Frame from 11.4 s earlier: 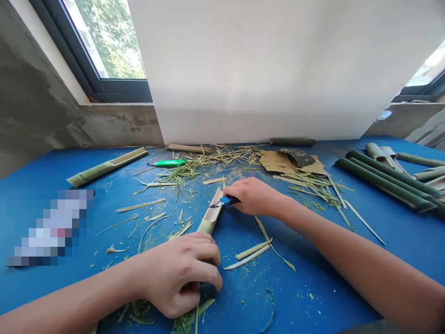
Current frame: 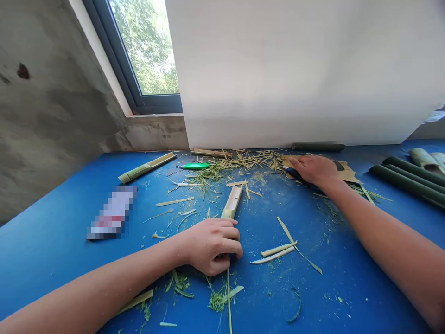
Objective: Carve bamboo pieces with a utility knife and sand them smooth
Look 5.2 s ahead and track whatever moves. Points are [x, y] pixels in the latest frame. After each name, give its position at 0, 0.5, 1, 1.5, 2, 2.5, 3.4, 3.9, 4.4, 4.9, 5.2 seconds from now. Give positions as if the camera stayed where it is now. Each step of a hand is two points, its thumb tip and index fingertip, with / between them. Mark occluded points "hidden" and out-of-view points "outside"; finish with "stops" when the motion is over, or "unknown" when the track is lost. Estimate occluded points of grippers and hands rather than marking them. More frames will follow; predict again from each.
split bamboo piece: [229, 212] [228, 213] [227, 206] [218, 170] [214, 200] [220, 202] [231, 218] [241, 219] [232, 217] stops
blue and black utility knife: hidden [303, 165] [268, 179] [264, 188] [266, 190] [273, 182] [266, 196] [260, 208] [251, 215] [250, 219] [249, 218]
left hand: [228, 256]/[238, 261] [228, 244]/[236, 231] [220, 235]/[232, 222] [207, 151]/[201, 143] [202, 212]/[198, 205] [209, 213]/[203, 209] [235, 238]/[229, 210] [257, 271]/[246, 272] [258, 272]/[249, 270] [255, 263]/[249, 264] [256, 259]/[256, 262]
right hand: [291, 157]/[295, 163] [302, 161]/[299, 159] [260, 185]/[263, 177] [261, 194]/[258, 182] [263, 196]/[260, 182] [270, 184]/[266, 180] [261, 201]/[258, 196] [261, 209]/[262, 215] [253, 216]/[251, 219] [258, 222]/[257, 221] [261, 220]/[255, 220]

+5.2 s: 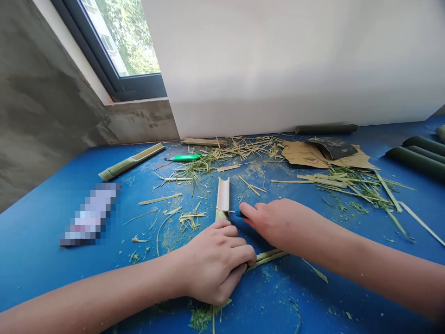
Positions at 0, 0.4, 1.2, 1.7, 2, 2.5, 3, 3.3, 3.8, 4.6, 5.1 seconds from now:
split bamboo piece: [222, 214] [219, 215] [219, 214] [219, 214] [218, 214] [219, 215] [217, 215] [219, 214] [221, 214] [223, 220] [218, 223]
blue and black utility knife: [242, 215] [238, 215] [243, 215] [241, 209] [238, 215] [239, 213] [241, 208] [236, 211] [242, 208] [255, 175] [247, 208]
left hand: [246, 267]/[247, 270] [233, 266]/[250, 266] [235, 268]/[254, 266] [234, 267]/[252, 266] [235, 268]/[254, 265] [236, 268]/[257, 268] [232, 265]/[256, 269] [233, 266]/[256, 266] [237, 271]/[260, 273] [233, 280]/[261, 288] [231, 290]/[252, 286]
right hand: [256, 218]/[250, 218] [262, 219]/[254, 219] [244, 220]/[250, 218] [243, 215]/[247, 214] [249, 220]/[246, 218] [256, 218]/[246, 213] [251, 211]/[240, 207] [237, 212]/[243, 217] [238, 213]/[249, 216] [252, 185]/[262, 183] [239, 212]/[253, 215]

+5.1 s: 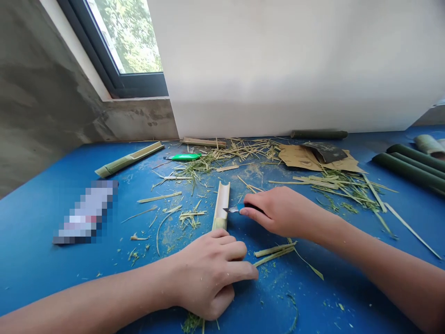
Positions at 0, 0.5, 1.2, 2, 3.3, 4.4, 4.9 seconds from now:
split bamboo piece: [220, 222] [219, 220] [220, 223] [222, 222] [222, 225] [222, 226] [223, 232]
blue and black utility knife: [248, 207] [243, 209] [248, 192] [245, 213] [304, 146] [247, 202] [307, 151]
left hand: [233, 286]/[253, 282] [235, 282]/[252, 291] [236, 290]/[249, 294] [237, 288]/[252, 286] [233, 285]/[249, 298] [234, 299]/[250, 297] [233, 309]/[249, 308]
right hand: [240, 211]/[253, 214] [234, 215]/[244, 212] [238, 199]/[245, 189] [238, 217]/[244, 215] [289, 150]/[299, 151] [239, 208]/[246, 205] [290, 151]/[300, 153]

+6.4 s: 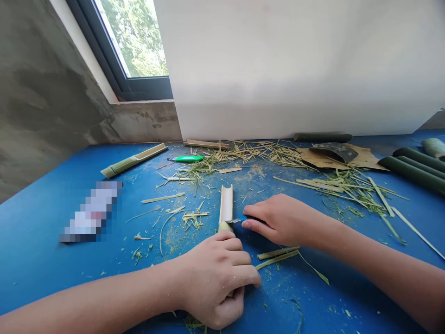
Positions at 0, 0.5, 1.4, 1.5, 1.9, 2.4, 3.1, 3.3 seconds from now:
blue and black utility knife: [248, 219] [249, 221] [243, 220] [251, 188] [253, 203] [250, 221] [252, 183] [259, 180]
left hand: [243, 293]/[253, 291] [241, 295]/[255, 295] [238, 292]/[256, 296] [238, 292]/[257, 297] [239, 292]/[259, 286] [253, 296]/[263, 296] [261, 306]/[255, 297] [255, 299]/[253, 296]
right hand: [242, 223]/[256, 227] [243, 226]/[255, 225] [241, 215]/[250, 210] [245, 201]/[254, 197] [244, 207]/[255, 208] [243, 225]/[257, 226] [247, 193]/[256, 190] [253, 183]/[262, 182]

